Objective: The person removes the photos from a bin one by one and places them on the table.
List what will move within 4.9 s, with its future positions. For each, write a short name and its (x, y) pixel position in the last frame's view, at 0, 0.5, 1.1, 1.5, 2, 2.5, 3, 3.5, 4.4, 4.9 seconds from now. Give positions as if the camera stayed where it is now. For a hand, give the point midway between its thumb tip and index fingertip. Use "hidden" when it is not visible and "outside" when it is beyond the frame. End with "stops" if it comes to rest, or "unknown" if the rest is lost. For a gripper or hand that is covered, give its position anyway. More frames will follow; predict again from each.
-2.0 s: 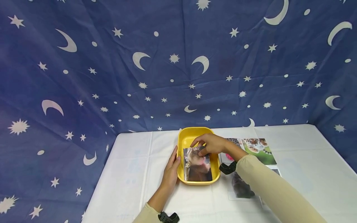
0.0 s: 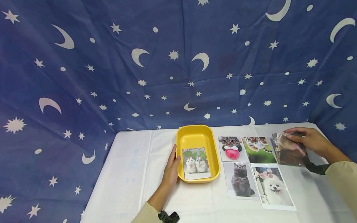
photo of two white hamsters: (196, 164) (196, 164) (196, 164) (196, 164) (196, 164) (196, 164) (196, 164) (196, 165) (196, 165) (202, 155)
right hand: (285, 135) (282, 134) (283, 130) (264, 124) (220, 129) (191, 139) (188, 149) (189, 152) (193, 154) (201, 142)

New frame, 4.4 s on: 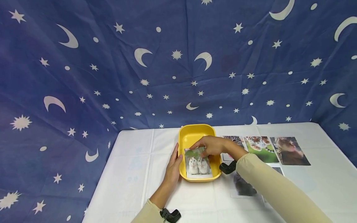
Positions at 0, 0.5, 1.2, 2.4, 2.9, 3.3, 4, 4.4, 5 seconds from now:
photo of two white hamsters: (198, 164) (204, 154) (285, 164) (303, 183) stops
photo of a gray and white kitten on pink: hidden (197, 164) (197, 164) (197, 164) (197, 164) (197, 164) (197, 164) (198, 163) (210, 152)
right hand: (195, 153) (204, 141) (282, 147) (297, 169) (288, 163) (239, 147) (191, 147) (194, 151) (209, 139)

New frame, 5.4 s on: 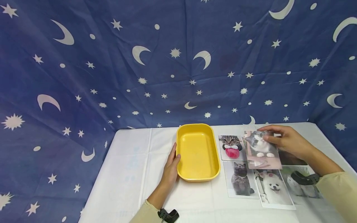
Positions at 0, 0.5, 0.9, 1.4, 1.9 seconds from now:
photo of a gray and white kitten on pink: (263, 150) (317, 154) (327, 164) (323, 165) (322, 166)
right hand: (260, 134) (315, 140) (323, 148) (319, 149) unknown

